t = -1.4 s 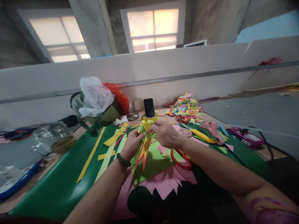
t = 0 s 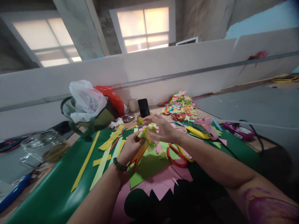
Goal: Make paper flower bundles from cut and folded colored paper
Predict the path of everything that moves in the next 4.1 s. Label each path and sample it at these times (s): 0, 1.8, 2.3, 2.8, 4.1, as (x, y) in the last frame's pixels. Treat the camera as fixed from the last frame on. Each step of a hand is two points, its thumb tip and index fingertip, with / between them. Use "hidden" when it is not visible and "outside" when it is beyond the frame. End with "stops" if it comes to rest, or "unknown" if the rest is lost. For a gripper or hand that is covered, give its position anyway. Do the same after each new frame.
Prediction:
yellow-green paper flower bundle with red and yellow tails: (145, 137) (135, 133) (145, 139) (145, 141) (146, 143)
pink hot glue gun: (206, 126) (206, 126) (211, 125) (194, 130) hidden
left hand: (148, 139)/(147, 139) (138, 134)/(136, 133) (146, 144)/(141, 144) (147, 145)/(140, 146) (145, 147)/(140, 149)
right hand: (148, 129)/(143, 121) (141, 149)/(137, 145) (203, 129)/(209, 131) (185, 138)/(180, 139) unknown

